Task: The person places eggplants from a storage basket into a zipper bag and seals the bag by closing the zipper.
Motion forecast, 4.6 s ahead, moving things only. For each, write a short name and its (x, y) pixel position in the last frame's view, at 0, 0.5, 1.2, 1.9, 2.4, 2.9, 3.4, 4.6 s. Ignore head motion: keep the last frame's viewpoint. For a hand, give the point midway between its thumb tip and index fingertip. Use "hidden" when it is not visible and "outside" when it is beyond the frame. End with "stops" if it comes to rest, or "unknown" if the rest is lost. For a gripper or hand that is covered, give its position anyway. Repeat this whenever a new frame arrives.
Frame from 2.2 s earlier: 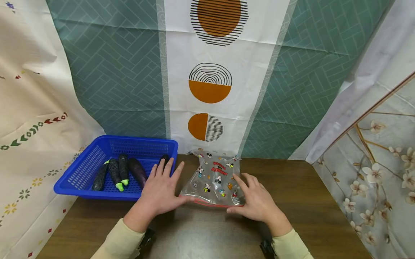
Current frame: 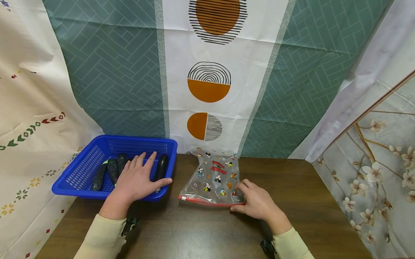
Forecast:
left hand: (160, 165) (158, 166) (154, 166) (155, 165) (156, 163) (158, 163) (158, 168) (158, 174)

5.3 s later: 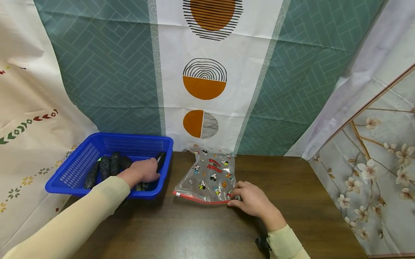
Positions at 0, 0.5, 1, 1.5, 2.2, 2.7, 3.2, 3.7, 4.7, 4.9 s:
slim glossy black eggplant: (158, 168) (158, 167) (158, 167) (158, 167) (157, 167) (156, 166) (152, 161) (149, 157) (171, 163) (180, 167)
left hand: (154, 172) (154, 172) (154, 173) (153, 173) (154, 172) (153, 172) (150, 165) (150, 159) (172, 163) (179, 168)
right hand: (228, 203) (230, 203) (228, 205) (229, 205) (230, 206) (232, 201) (233, 192) (237, 187) (232, 185) (232, 185)

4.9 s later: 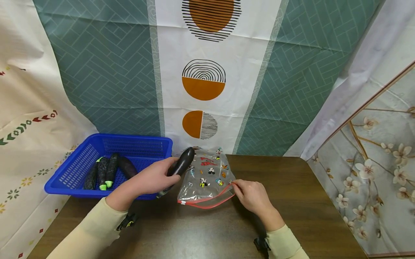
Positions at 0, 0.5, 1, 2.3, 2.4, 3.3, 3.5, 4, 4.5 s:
slim glossy black eggplant: (179, 168) (189, 179) (198, 191) (204, 210) (204, 210) (195, 207) (193, 203) (191, 198) (190, 196)
left hand: (178, 169) (190, 178) (199, 191) (206, 212) (206, 212) (195, 209) (192, 206) (187, 202) (183, 200)
right hand: (231, 185) (231, 185) (231, 185) (232, 186) (232, 186) (230, 188) (228, 189) (225, 192) (225, 194)

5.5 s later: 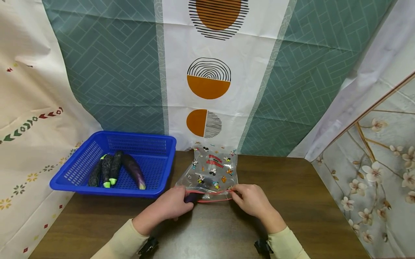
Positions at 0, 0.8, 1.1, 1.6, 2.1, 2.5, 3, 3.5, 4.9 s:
slim glossy black eggplant: (194, 196) (197, 194) (199, 191) (200, 187) (201, 185) (203, 182) (204, 179) stops
left hand: (186, 206) (188, 206) (190, 208) (190, 209) (188, 211) (191, 207) (194, 203) (191, 202) (198, 202)

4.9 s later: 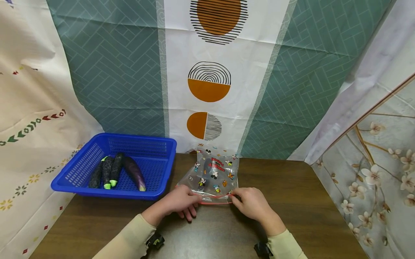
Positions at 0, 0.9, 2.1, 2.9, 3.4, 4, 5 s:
left hand: (198, 204) (191, 180) (154, 155) (142, 166) (140, 169) (138, 171) unknown

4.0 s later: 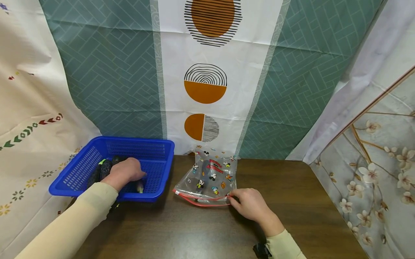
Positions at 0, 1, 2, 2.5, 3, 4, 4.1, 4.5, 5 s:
plump purple eggplant: (137, 178) hidden (130, 171) (131, 168) (133, 165) (141, 157) (141, 156) (145, 152) (152, 150)

